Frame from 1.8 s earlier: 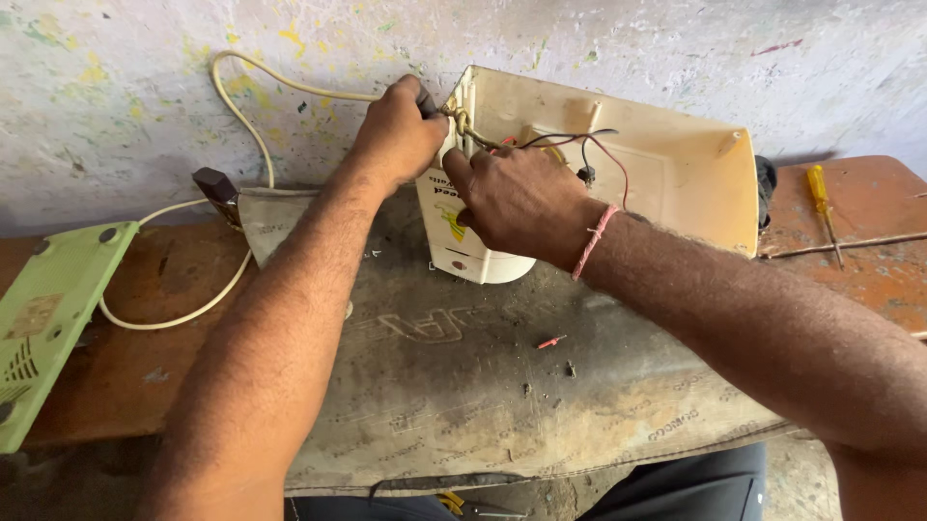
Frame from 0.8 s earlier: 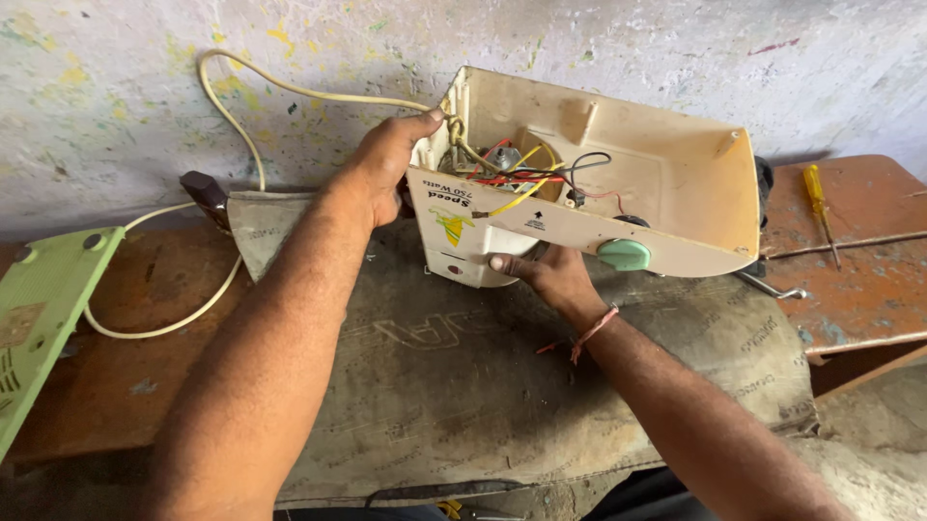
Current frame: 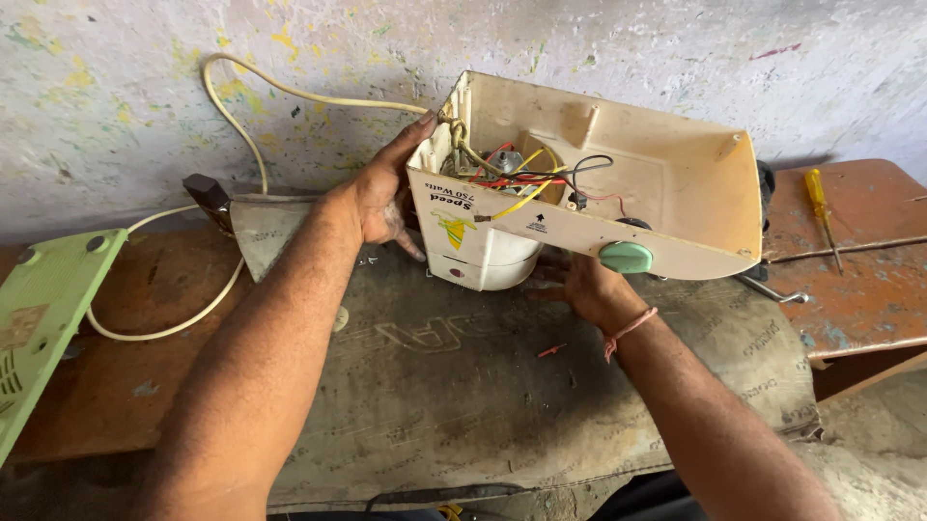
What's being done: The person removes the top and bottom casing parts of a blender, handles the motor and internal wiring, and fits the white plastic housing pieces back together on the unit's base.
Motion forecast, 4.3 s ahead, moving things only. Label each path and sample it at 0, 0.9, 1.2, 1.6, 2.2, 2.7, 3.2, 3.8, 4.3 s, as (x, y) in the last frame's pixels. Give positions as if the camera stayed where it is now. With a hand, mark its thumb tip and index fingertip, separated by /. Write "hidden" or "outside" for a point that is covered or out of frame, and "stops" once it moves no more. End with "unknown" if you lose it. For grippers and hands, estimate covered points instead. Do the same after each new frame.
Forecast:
cream plastic blender housing with motor and cord: (579, 185) (575, 185) (576, 190) (577, 188) (580, 164) (588, 179) stops
left hand: (419, 118)/(449, 156) (418, 116)/(465, 164) (420, 121)/(467, 168) (406, 150)/(462, 178) (435, 212)/(438, 168) (452, 228)/(442, 165) (450, 224)/(459, 186) (446, 224)/(460, 191) (448, 224)/(452, 188)
right hand: (585, 228)/(544, 233) (584, 225)/(536, 234) (578, 223)/(535, 228) (570, 231)/(543, 212) (509, 253)/(489, 215) (524, 254)/(509, 222) (533, 249)/(524, 224) (576, 272)/(576, 258) (489, 118)/(502, 42)

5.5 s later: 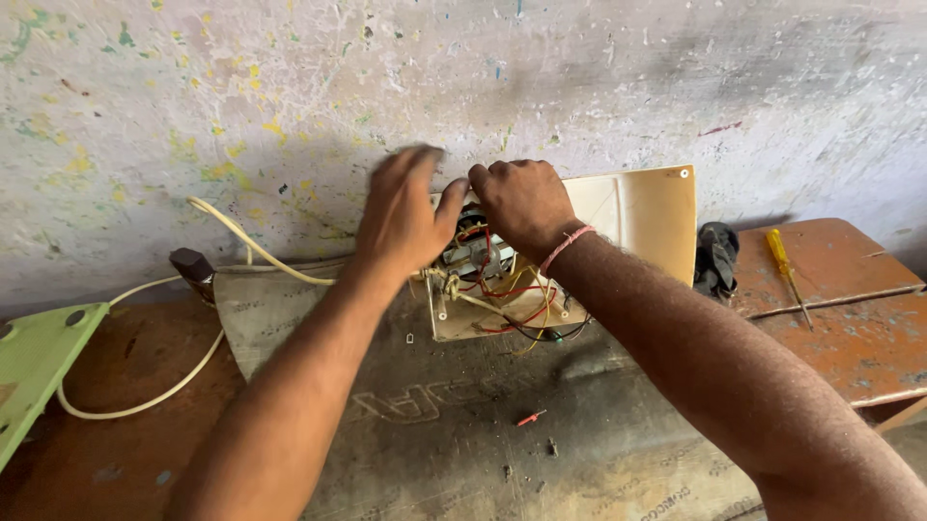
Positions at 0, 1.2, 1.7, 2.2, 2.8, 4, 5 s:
black cloth: (717, 262) (717, 262) (717, 262) (717, 262) (698, 255) (814, 294) (814, 294)
left hand: (458, 164)/(438, 153) (476, 181)/(474, 189) stops
right hand: (489, 192)/(492, 186) (532, 459)/(545, 437) (548, 329)/(536, 314) (529, 403)/(530, 374) (643, 294)/(643, 261) (731, 277)/(747, 257) (743, 272)/(746, 269)

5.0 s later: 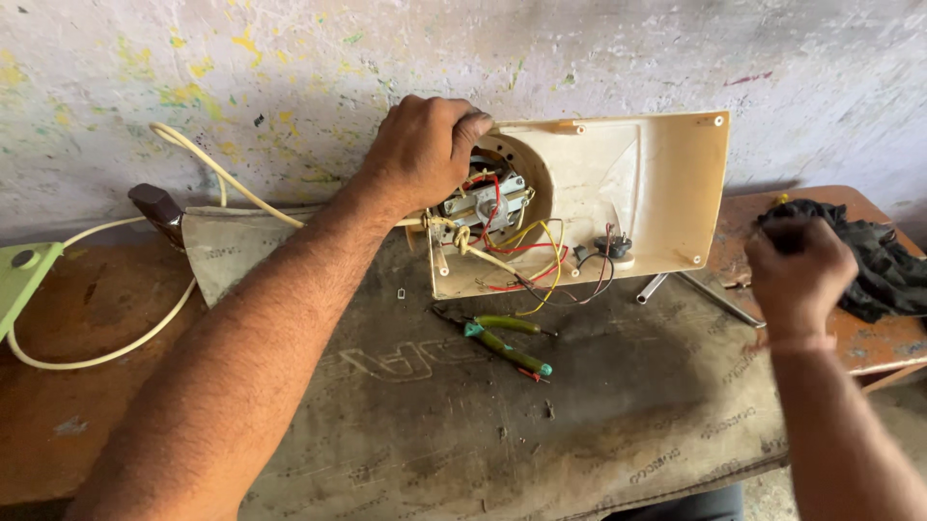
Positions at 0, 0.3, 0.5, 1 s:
right hand: (766, 235)/(769, 232) (600, 359)/(598, 346) (586, 366)/(579, 348) (592, 357)/(579, 348)

